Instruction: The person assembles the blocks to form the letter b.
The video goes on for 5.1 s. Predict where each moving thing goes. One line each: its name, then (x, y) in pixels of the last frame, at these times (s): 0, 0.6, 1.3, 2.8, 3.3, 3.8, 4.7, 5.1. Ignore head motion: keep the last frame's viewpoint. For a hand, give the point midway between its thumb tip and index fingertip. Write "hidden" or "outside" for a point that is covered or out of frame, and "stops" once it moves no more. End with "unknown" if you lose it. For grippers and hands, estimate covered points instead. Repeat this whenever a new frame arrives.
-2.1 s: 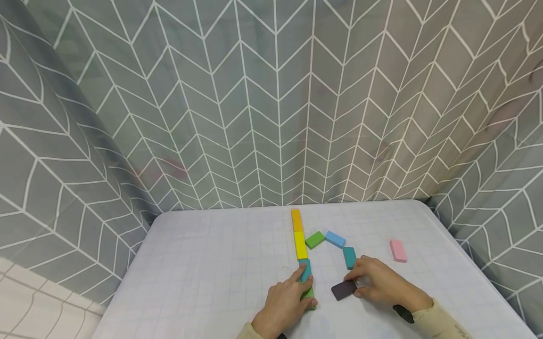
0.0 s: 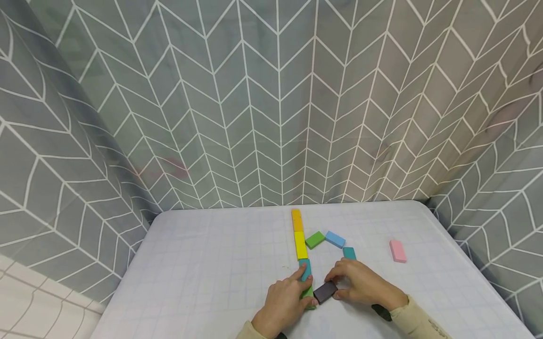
pink block: (398, 250) (398, 250) (399, 252) (359, 278) (349, 284) (345, 281) (343, 277) (343, 277)
right hand: (328, 293) (337, 279) (396, 256) (360, 286) (350, 292) (345, 286) (345, 281) (347, 281)

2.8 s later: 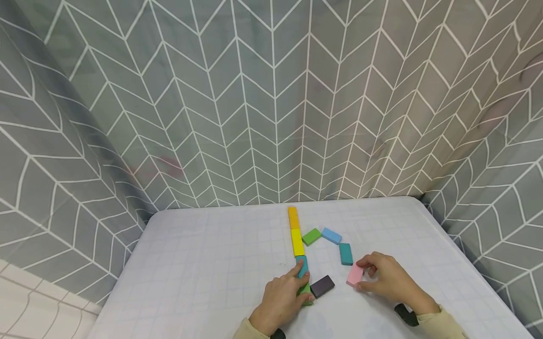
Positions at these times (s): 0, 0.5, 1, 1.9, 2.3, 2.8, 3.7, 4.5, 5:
pink block: (356, 274) (346, 280) (342, 277) stops
right hand: (356, 281) (347, 287) (342, 282) (341, 276) (343, 277) (338, 275) (332, 289) stops

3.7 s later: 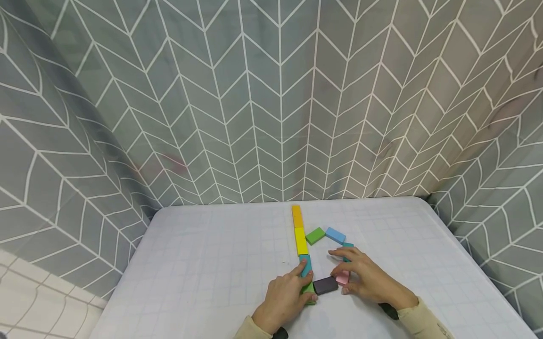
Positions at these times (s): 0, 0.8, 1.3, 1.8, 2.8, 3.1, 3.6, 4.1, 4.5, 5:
left hand: (316, 290) (316, 290) (316, 290) (316, 290) (316, 290) (316, 290) (317, 290) (316, 291) (317, 291) (310, 277)
right hand: (335, 290) (336, 292) (335, 288) (349, 266) (344, 274) (344, 275) (345, 276) (350, 269) (362, 254) (379, 247)

